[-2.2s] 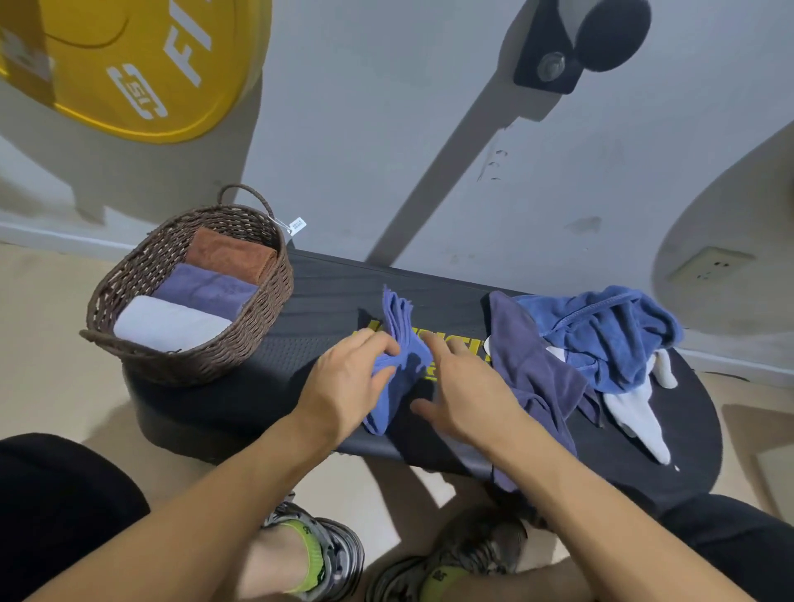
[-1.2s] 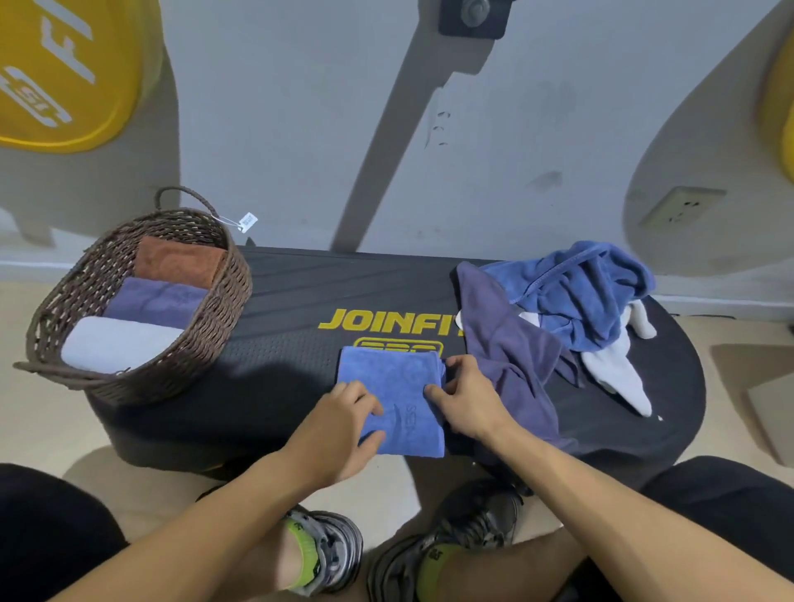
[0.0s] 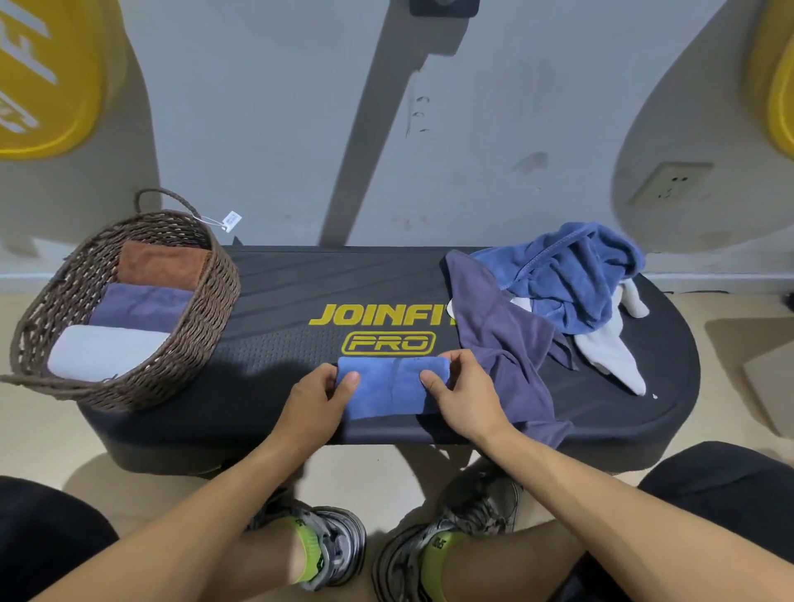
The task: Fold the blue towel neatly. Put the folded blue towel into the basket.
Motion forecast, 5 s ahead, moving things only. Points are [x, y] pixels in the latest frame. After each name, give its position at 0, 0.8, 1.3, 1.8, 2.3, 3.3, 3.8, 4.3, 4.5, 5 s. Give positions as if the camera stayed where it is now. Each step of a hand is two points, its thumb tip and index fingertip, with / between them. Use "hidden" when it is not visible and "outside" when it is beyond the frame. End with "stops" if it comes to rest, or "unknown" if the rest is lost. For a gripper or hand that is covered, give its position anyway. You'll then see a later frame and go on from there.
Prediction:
small blue towel: [392, 386] [386, 397] [388, 387] [390, 386] [277, 322] [185, 258] [191, 258] [198, 260] [152, 256] [152, 256]
purple towel: [506, 345] [506, 345] [506, 345] [506, 345] [506, 345] [506, 345] [506, 345] [506, 345] [506, 345] [515, 364]
left hand: [353, 376]/[336, 397] [345, 367]/[319, 394] [362, 367]/[365, 383] [372, 359]/[388, 344] [223, 268]/[241, 265] [123, 231]/[120, 235] [141, 256]/[133, 231] [143, 236]/[149, 230] [223, 226]/[225, 237] [517, 382]/[508, 347]
right hand: [424, 373]/[440, 367] [418, 367]/[435, 372] [422, 369]/[437, 376] [382, 397]/[403, 319] [241, 324]/[264, 323] [179, 278]/[166, 244] [178, 260]/[185, 240] [231, 228]/[237, 226] [357, 248]/[368, 262] [573, 323]/[581, 321]

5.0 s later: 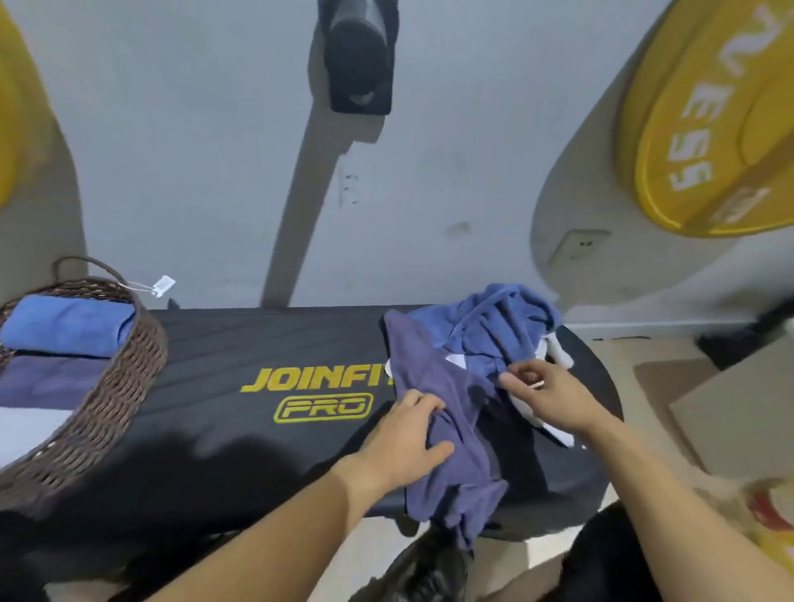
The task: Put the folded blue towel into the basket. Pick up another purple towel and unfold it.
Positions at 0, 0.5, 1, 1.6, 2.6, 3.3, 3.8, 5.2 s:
purple towel: [452, 422] [429, 419] [368, 399] [358, 399] [306, 411] [331, 433] [334, 434] [410, 402]
left hand: [450, 443]/[442, 407] [418, 416]/[415, 417] [319, 396]/[309, 382] [311, 438]/[316, 431] [192, 366]/[180, 395] [207, 397]/[188, 409] [276, 451]/[259, 442] [299, 483]/[254, 450]
right hand: [499, 380]/[508, 376] [429, 465]/[440, 434] [392, 403]/[398, 391] [373, 412]/[370, 411] [406, 467]/[408, 459] [406, 427]/[431, 405] [390, 416]/[400, 420] [488, 297]/[485, 301]

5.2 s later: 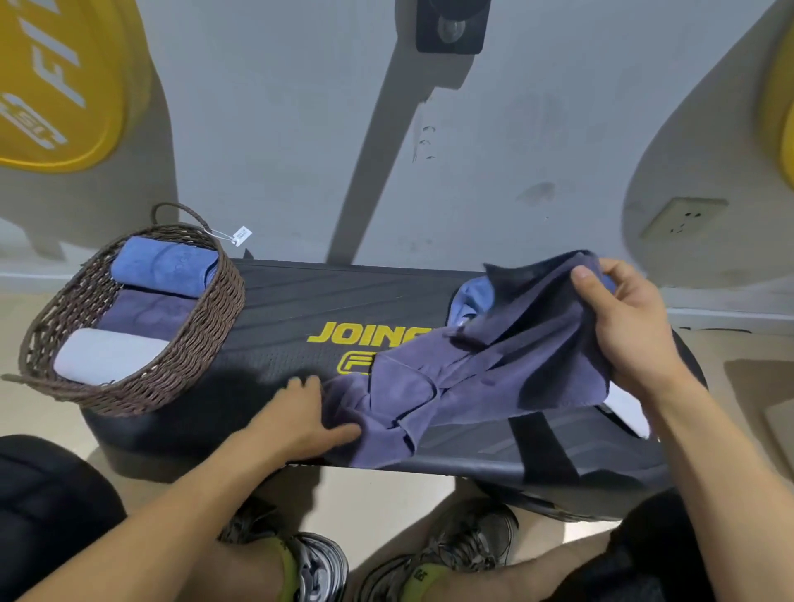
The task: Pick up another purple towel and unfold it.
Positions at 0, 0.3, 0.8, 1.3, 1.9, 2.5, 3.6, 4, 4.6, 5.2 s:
purple towel: [471, 370] [460, 384] [425, 414] [402, 407] [444, 406] [425, 414] [378, 354] [377, 354] [386, 356] [392, 361]
left hand: [357, 432]/[318, 396] [377, 435]/[375, 404] [368, 346]/[373, 369] [381, 379]/[373, 382] [410, 402]/[383, 409] [355, 378]/[327, 380] [283, 319]/[251, 310] [293, 290]/[281, 289] [283, 269]/[261, 253] [353, 391]/[327, 395]
right hand: [575, 266]/[571, 270] [542, 311]/[548, 314] [404, 385]/[406, 344] [395, 372]/[401, 369] [424, 428]/[443, 418] [454, 379]/[466, 381] [422, 282]/[425, 283] [446, 288]/[442, 284] [447, 298]/[451, 297] [448, 417]/[461, 387]

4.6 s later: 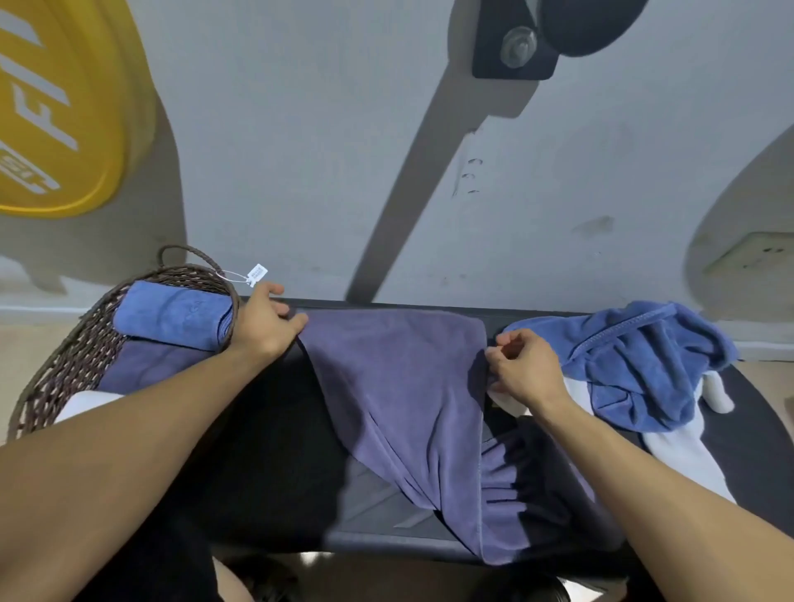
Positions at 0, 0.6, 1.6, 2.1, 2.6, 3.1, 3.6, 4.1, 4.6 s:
purple towel: [422, 416] [433, 429] [422, 426] [411, 419] [421, 436] [410, 416] [420, 439] [419, 490] [368, 483]
left hand: [303, 314]/[279, 296] [388, 462]/[358, 465] [331, 405]/[325, 412] [388, 484]/[365, 488] [342, 404]/[319, 413] [385, 501]/[375, 477] [337, 438]/[341, 448] [421, 533]/[422, 536] [316, 433]/[326, 415]
right hand: [491, 349]/[495, 346] [506, 507]/[517, 464] [525, 428]/[521, 443] [482, 527]/[504, 517] [521, 430]/[533, 428] [461, 524]/[458, 484] [499, 542]/[500, 548] outside/[396, 558] [396, 553]/[413, 572]

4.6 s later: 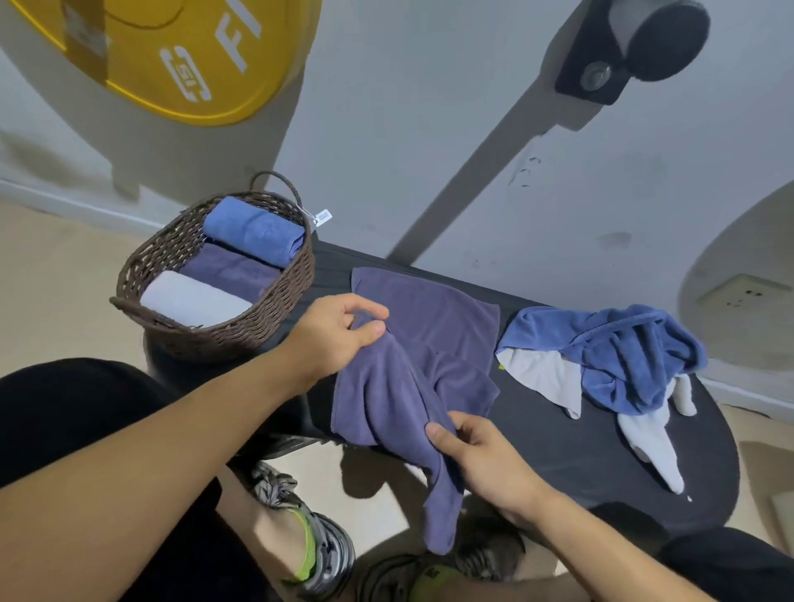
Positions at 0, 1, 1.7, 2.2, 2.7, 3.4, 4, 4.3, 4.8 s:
purple towel: [409, 372] [418, 341] [412, 351] [411, 353] [413, 379] [399, 374] [389, 364] [388, 362] [372, 361]
left hand: [379, 325]/[387, 316] [384, 377]/[370, 385] [342, 382]/[326, 393] [341, 400]/[327, 403] [342, 425]/[317, 426] [328, 426]/[314, 432] [316, 414]/[302, 418] [309, 411]/[300, 418] [290, 395]/[275, 403]
right hand: [423, 424]/[427, 448] [437, 434]/[458, 429] [453, 439]/[465, 437] [473, 400]/[480, 401] [514, 447]/[531, 456] [378, 322]/[386, 322] [359, 281]/[363, 283] [353, 282]/[360, 277] [327, 279]/[337, 272]

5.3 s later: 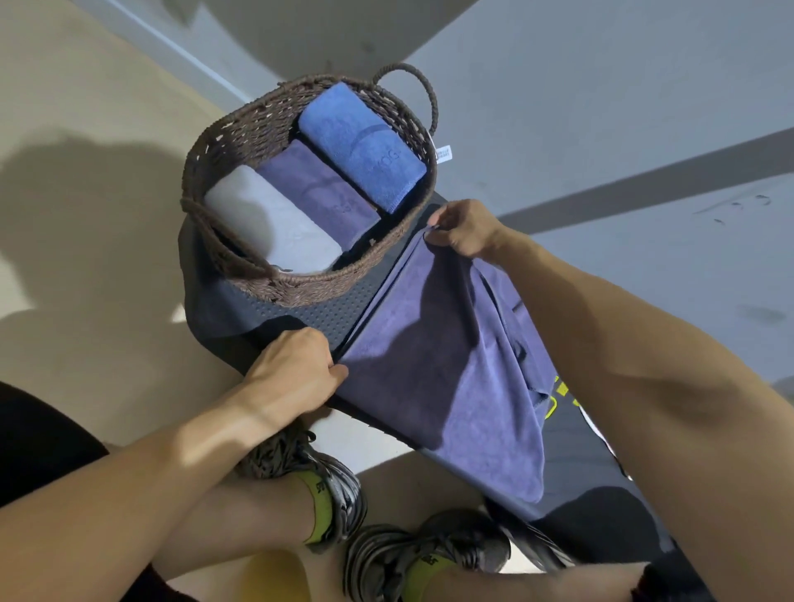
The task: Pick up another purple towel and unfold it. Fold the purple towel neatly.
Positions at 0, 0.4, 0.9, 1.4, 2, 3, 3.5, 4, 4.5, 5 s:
purple towel: [447, 360] [443, 351] [441, 348] [437, 349] [436, 349] [446, 352] [450, 383] stops
left hand: [345, 364]/[315, 377] [324, 367]/[323, 361] [328, 356]/[311, 380] [316, 371]/[300, 386] [321, 364]/[305, 381] [329, 349]/[313, 354] [309, 384]/[287, 399] [451, 323]/[432, 312] [439, 274]/[440, 267] [447, 277]/[452, 270]
right hand: [427, 240]/[431, 232] [429, 228]/[437, 230] [415, 209]/[444, 233] [442, 241]/[452, 245] [441, 227]/[445, 245] [485, 476]/[518, 495] [495, 531]/[517, 547] [508, 402]/[523, 370] [541, 369]/[541, 369] [544, 344]/[544, 343]

